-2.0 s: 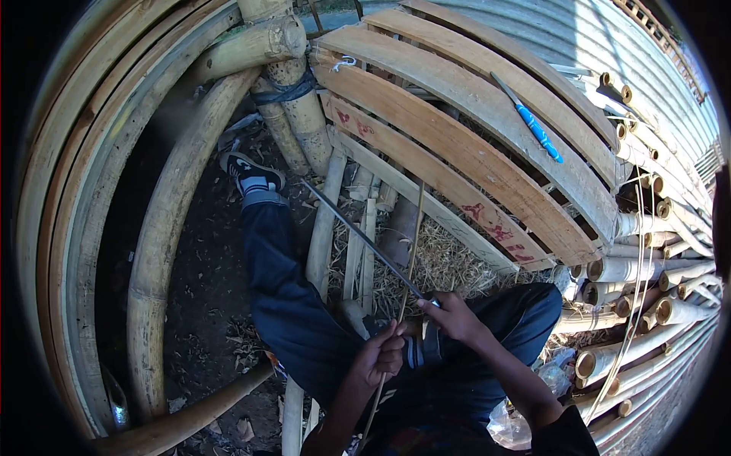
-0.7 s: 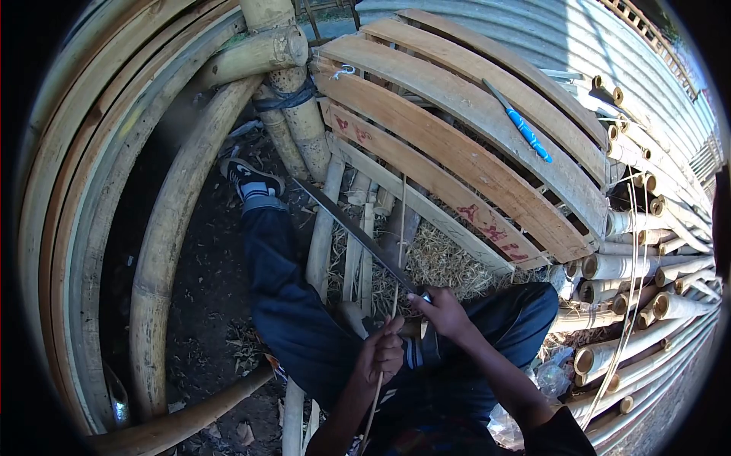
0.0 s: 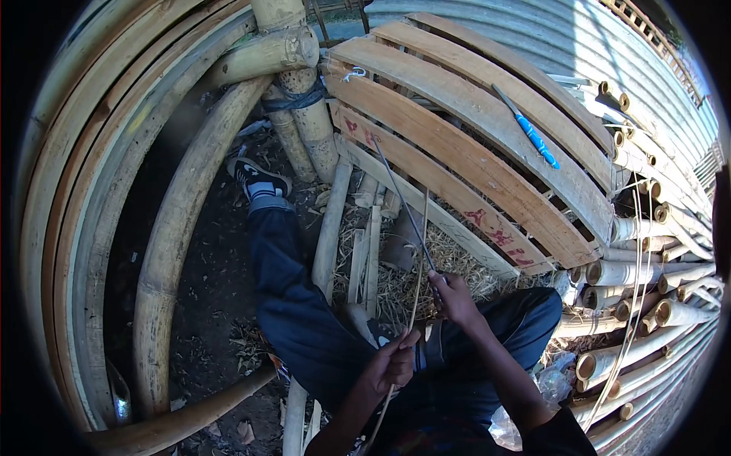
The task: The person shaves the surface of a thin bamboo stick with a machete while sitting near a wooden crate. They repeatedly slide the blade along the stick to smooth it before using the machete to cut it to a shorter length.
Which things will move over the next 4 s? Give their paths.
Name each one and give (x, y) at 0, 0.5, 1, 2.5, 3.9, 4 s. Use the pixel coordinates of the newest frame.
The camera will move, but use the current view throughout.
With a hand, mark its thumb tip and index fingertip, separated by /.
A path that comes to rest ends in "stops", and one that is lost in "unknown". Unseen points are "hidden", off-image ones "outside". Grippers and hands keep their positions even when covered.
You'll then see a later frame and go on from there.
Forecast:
machete with a long dark blade: (412, 221) (407, 218) (391, 241) (401, 227) (410, 221) (408, 224)
left hand: (401, 329)/(398, 344) (403, 331)/(401, 345) (399, 326)/(396, 342) (396, 336)/(406, 343) (393, 349)/(394, 331) (404, 350)/(406, 330)
right hand: (431, 272)/(434, 297) (428, 271)/(436, 295) (418, 294)/(427, 312) (404, 309)/(413, 309) (413, 299)/(420, 298) (413, 299)/(422, 302)

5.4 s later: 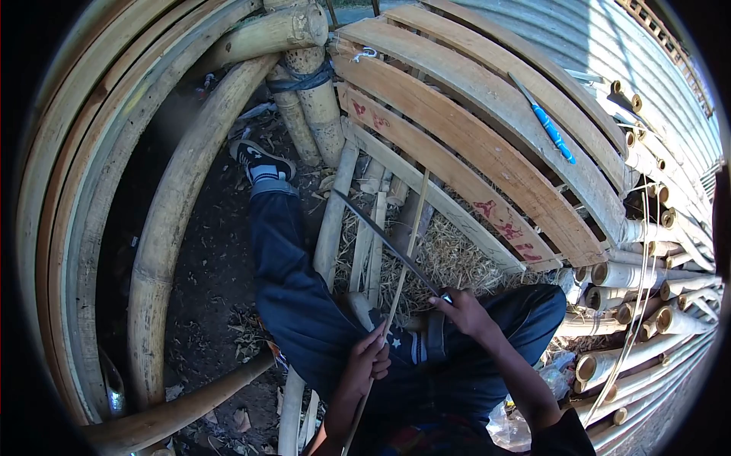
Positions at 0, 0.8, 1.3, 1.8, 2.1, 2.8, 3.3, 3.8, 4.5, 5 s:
machete with a long dark blade: (397, 251) (395, 241) (413, 219) (430, 208) (358, 315) (408, 264) (393, 268) (421, 246) (378, 296) (369, 295)
thin bamboo stick: hidden (393, 305) (399, 308) (406, 316) (385, 311) (385, 326) (378, 329) (389, 330) (382, 324) (379, 322)
right hand: (433, 301)/(445, 299) (435, 287)/(450, 283) (440, 271)/(455, 271) (457, 252)/(468, 248) (415, 338)/(427, 319) (431, 297)/(440, 306) (426, 311)/(437, 300) (442, 287)/(454, 298) (425, 324)/(439, 315) (418, 328)/(428, 317)

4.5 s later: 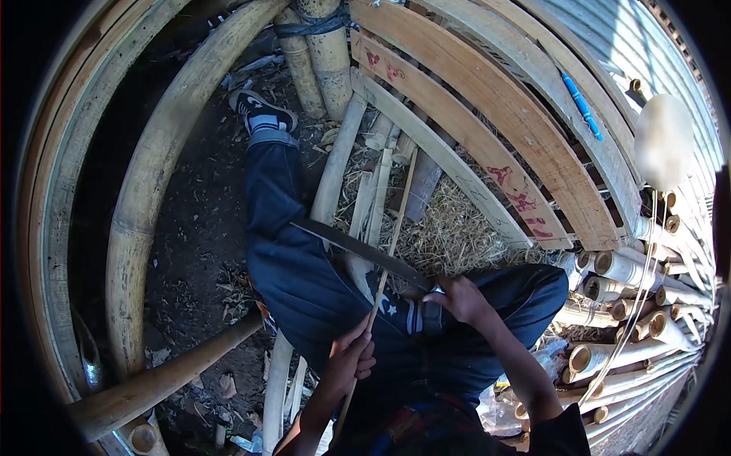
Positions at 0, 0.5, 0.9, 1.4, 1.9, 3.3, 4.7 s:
machete with a long dark blade: (378, 258) (369, 255) (365, 257) (370, 262) (387, 237) (365, 268) (404, 221)
left hand: (369, 338)/(373, 316) (371, 343)/(372, 318) (366, 338)/(375, 320) (372, 341)/(375, 320) (369, 357)/(372, 335) (368, 345)/(369, 322) (366, 360)/(372, 339)
right hand: (426, 293)/(441, 284) (419, 296)/(429, 286) (420, 299)/(435, 283) (428, 296)/(439, 282) (429, 289)/(443, 275) (418, 298)/(430, 287) (439, 273)/(449, 267)

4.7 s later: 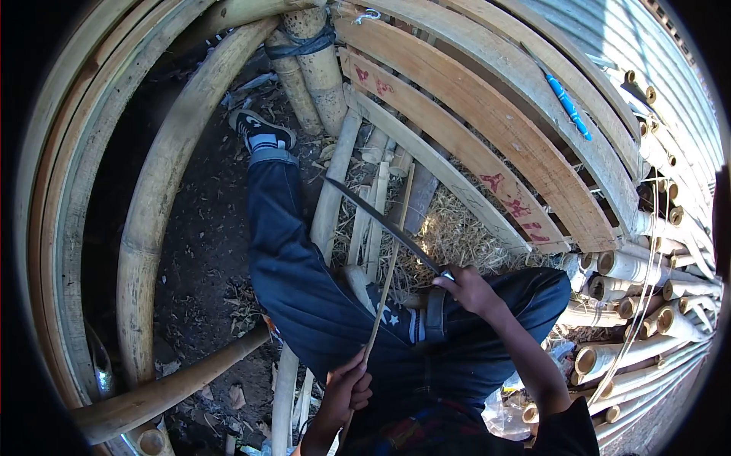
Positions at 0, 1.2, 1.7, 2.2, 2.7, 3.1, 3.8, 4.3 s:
machete with a long dark blade: (399, 234) (384, 267) (431, 222) (432, 224) (432, 224) (432, 224) (426, 212) (431, 217)
left hand: (366, 368)/(372, 349) (379, 337)/(387, 318) (369, 332)/(378, 314) (371, 326)/(379, 309) (370, 327)/(380, 311) (369, 327)/(379, 310) (372, 319)/(375, 302) (370, 311)/(376, 294)
right hand: (436, 282)/(447, 276) (429, 320)/(439, 312) (449, 282)/(456, 269) (445, 450)/(439, 448) (443, 431)/(424, 427) (424, 345)/(422, 335) (416, 279)/(427, 268) (439, 274)/(454, 272)

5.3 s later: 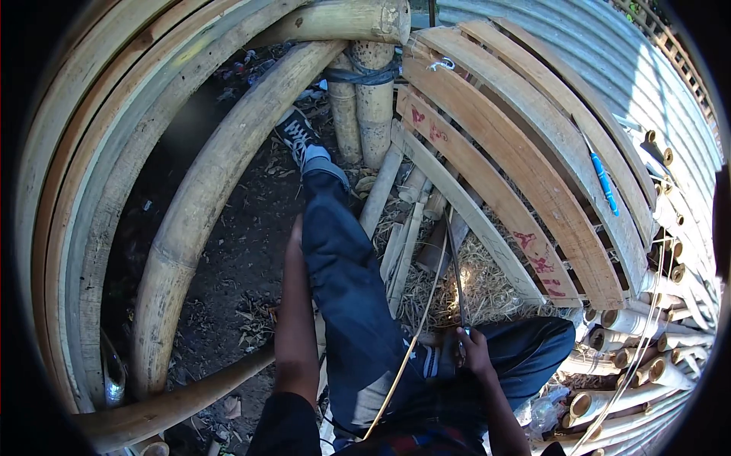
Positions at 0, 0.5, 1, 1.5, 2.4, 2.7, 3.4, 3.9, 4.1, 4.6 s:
machete with a long dark blade: (458, 279) (458, 278) (459, 277) (459, 282) (423, 310) (420, 311) (454, 268) (446, 271) (402, 318) (405, 314)
thin bamboo stick: (421, 324) (421, 324) (413, 319) (395, 319) (401, 328) (403, 329) (403, 328) (401, 333) stops
left hand: (296, 206)/(306, 208) (287, 219)/(291, 210) (418, 360)/(404, 326) (391, 358)/(393, 343) (401, 361)/(401, 344) (406, 358)/(403, 338) (394, 387)/(394, 368) (394, 388)/(394, 366) (399, 382)/(399, 360) (387, 392)/(389, 370)
right hand: (458, 330)/(457, 341) (459, 329)/(459, 342) (458, 329)/(459, 342) (459, 335)/(461, 347) (453, 356)/(444, 346) (455, 357)/(444, 342) (471, 323)/(465, 311) (466, 322)/(465, 315) (453, 347)/(451, 334) (448, 344)/(458, 338)

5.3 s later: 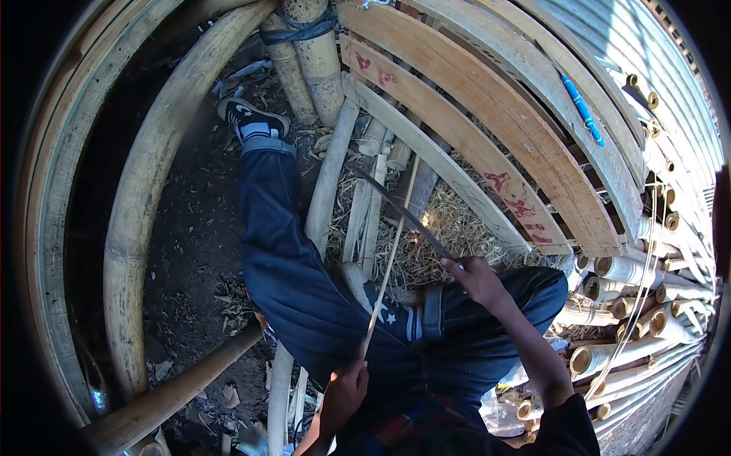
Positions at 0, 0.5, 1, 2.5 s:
machete with a long dark blade: (412, 220) (422, 212) (435, 231) (415, 222)
left hand: (368, 367)/(363, 342) (369, 358)/(363, 335) (377, 302)/(377, 279) (377, 345)/(381, 320)
right hand: (453, 274)/(443, 258) (455, 263)/(454, 256) (453, 259)/(460, 281) (439, 264)/(452, 282)

